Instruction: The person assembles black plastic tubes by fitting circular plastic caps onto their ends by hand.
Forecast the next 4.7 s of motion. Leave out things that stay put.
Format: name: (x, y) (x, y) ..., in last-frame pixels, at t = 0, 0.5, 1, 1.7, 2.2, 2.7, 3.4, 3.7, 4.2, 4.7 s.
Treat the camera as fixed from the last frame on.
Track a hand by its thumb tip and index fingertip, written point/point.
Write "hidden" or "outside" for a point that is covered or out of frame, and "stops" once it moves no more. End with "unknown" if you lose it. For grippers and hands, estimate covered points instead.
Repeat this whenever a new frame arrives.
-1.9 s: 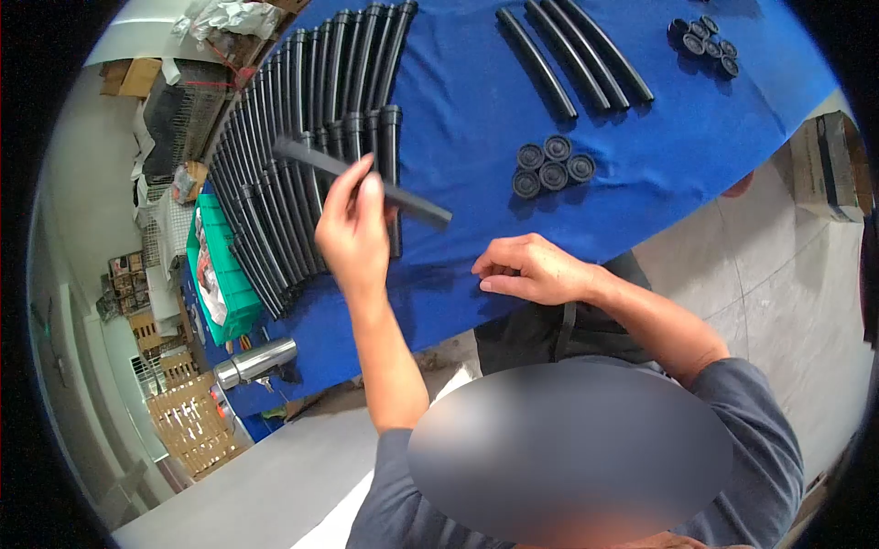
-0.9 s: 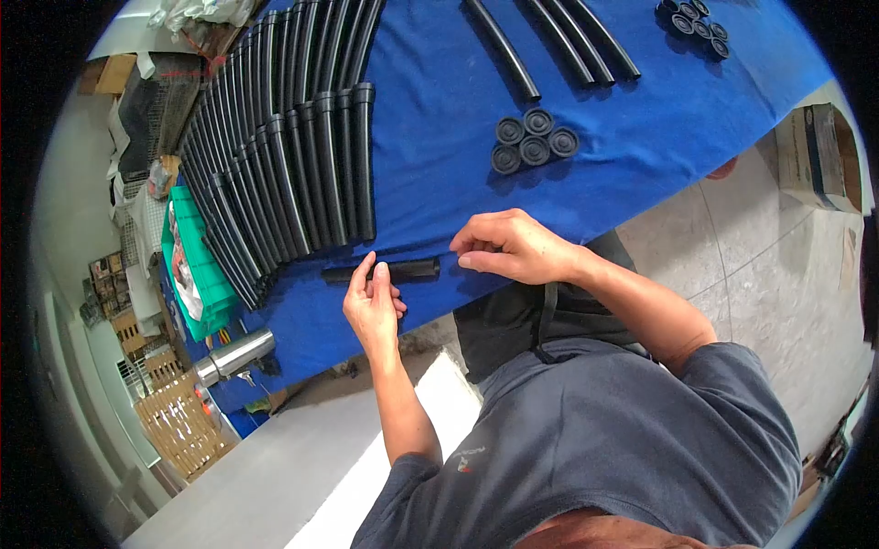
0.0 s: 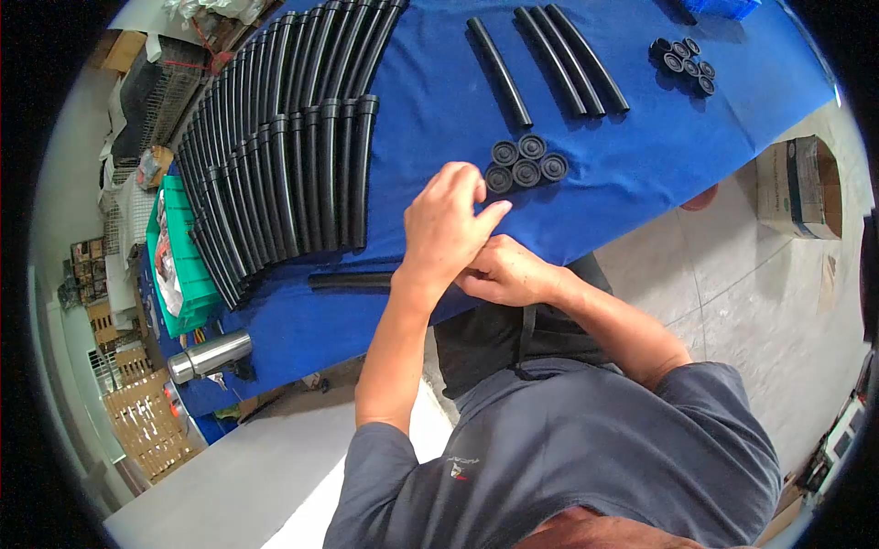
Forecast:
black plastic tube: (368, 280) (368, 280) (368, 280) (377, 275) (425, 273) (360, 278) (412, 273) (424, 273) (423, 278) (418, 285)
round black plastic cap: (499, 178) (425, 169) stops
left hand: (501, 206)/(477, 193) (433, 176)/(416, 174) (408, 201)/(388, 203) (382, 286)/(388, 259) (423, 288)/(420, 252) (397, 290)/(381, 266) (417, 299)/(396, 284) (431, 285)/(419, 261) (432, 293)/(422, 263) (432, 304)/(455, 285)
right hand: (468, 283)/(461, 278) (459, 277)/(456, 271) (460, 270)/(457, 265) (463, 261)/(439, 230) (461, 271)/(450, 245) (456, 289)/(439, 234) (457, 278)/(442, 253) (460, 283)/(445, 253) (459, 275)/(441, 245) (456, 283)/(461, 258)

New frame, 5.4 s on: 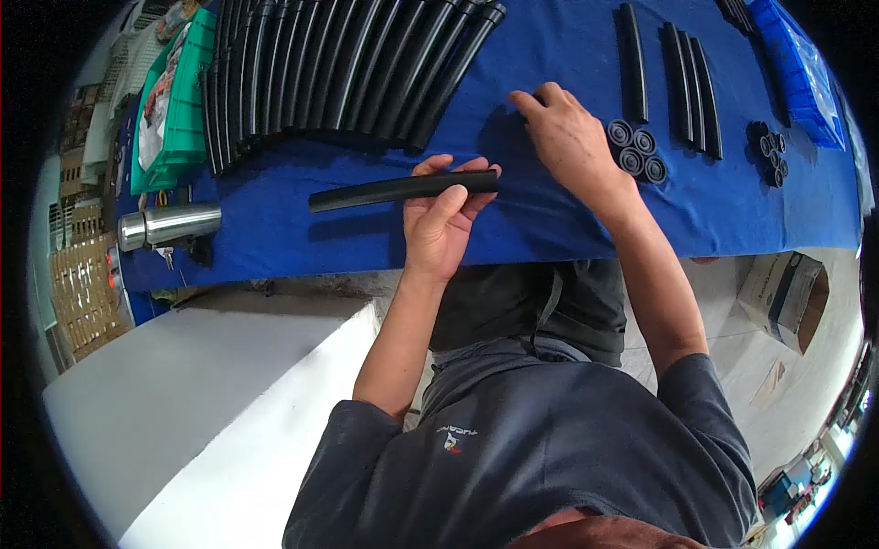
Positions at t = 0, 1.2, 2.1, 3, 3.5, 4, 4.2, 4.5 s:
black plastic tube: (404, 188) (433, 184) (462, 191) (471, 196) stops
round black plastic cap: (537, 102) (537, 194) (561, 201) (556, 211) stops
left hand: (459, 189)/(450, 160) (490, 194)/(483, 172) (439, 192)/(442, 163) (441, 201)/(438, 175) (433, 201)/(434, 174) (438, 199)/(438, 173) stops
right hand: (536, 123)/(519, 94) (530, 211)/(529, 178) (540, 217)/(544, 184) (531, 221)/(537, 196) (529, 225)/(539, 191) (526, 226)/(535, 197) (525, 228)/(535, 198) (523, 218)/(534, 187)

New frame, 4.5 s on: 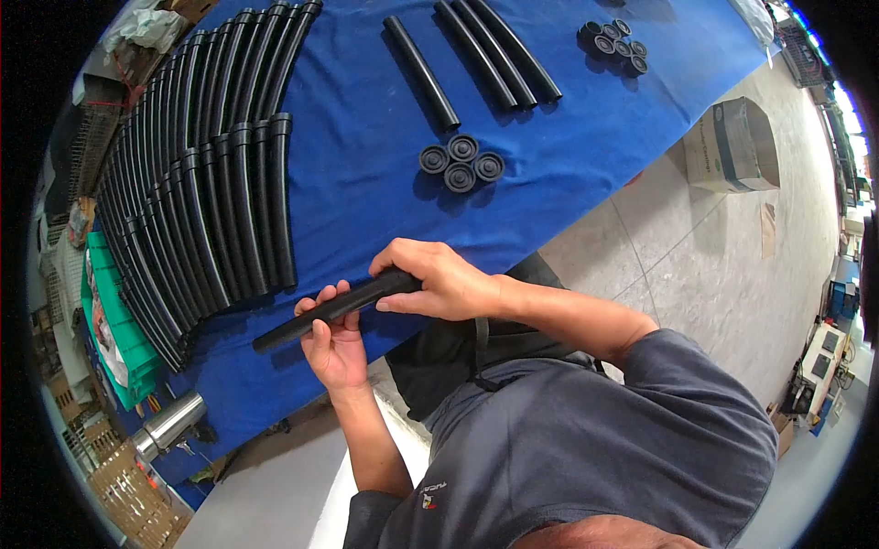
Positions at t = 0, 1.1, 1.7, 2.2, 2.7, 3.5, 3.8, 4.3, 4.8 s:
right hand: (384, 304)/(378, 271) (391, 318)/(378, 288) (387, 315)/(376, 285) (395, 316)/(384, 291) (391, 309)/(382, 281) (391, 312)/(379, 281) (390, 310)/(377, 276) stops

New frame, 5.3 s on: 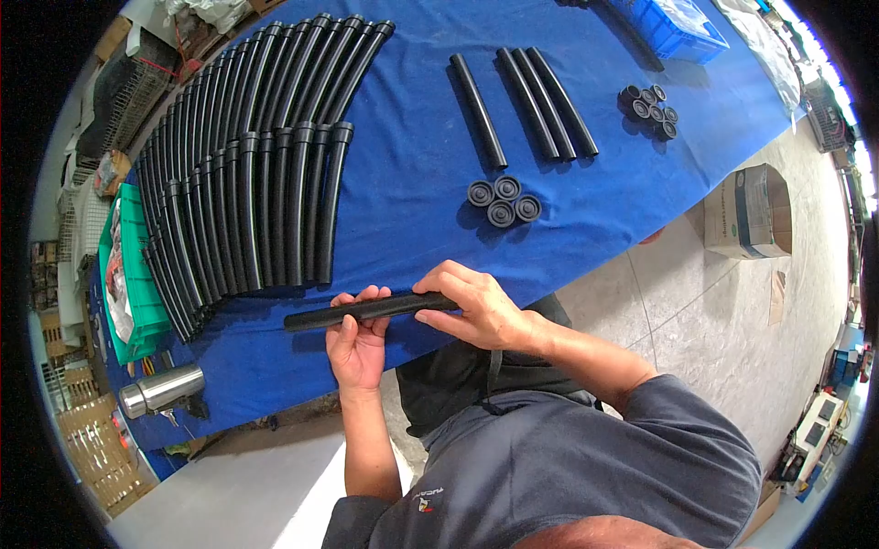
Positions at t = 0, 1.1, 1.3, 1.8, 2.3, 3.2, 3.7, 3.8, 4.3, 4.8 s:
black plastic tube: (368, 309) (367, 308) (366, 309) (366, 309) (367, 306) (364, 306) (366, 310) (369, 309) (379, 329) (372, 338)
left hand: (348, 318)/(347, 296) (344, 318)/(345, 295) (346, 317)/(347, 295) (348, 318)/(348, 296) (346, 317)/(346, 294) (343, 324)/(344, 300) (351, 323)/(348, 297) (334, 327)/(337, 300) (362, 354)/(339, 314) (367, 357)/(357, 329)
right hand: (419, 319)/(422, 288) (421, 316)/(420, 280) (425, 316)/(425, 285) (425, 315)/(425, 282) (425, 315)/(425, 280) (426, 311)/(429, 280) (425, 315)/(419, 280) (427, 309)/(421, 282) (436, 310)/(427, 293) (430, 318)/(412, 275)

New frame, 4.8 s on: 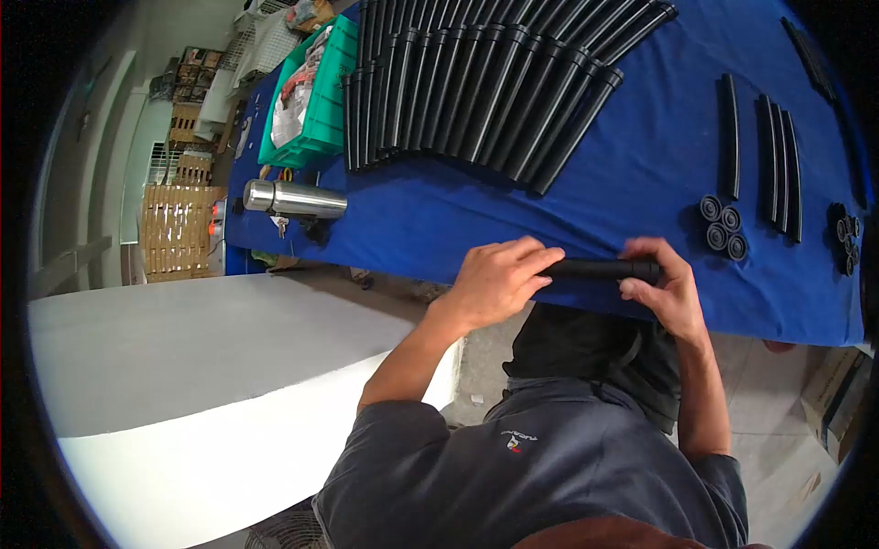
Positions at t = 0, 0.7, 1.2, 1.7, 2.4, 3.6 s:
black plastic tube: (563, 268) (399, 93) hidden hidden hidden hidden
left hand: (545, 280)/(556, 251) (421, 86)/(407, 65) (425, 84)/(391, 65) (485, 66)/(459, 38) (706, 219)/(723, 196) (749, 161)/(740, 139)
right hand: (624, 283)/(628, 237) (636, 265)/(634, 231) (635, 267)/(629, 240) (631, 275)/(628, 255) stops

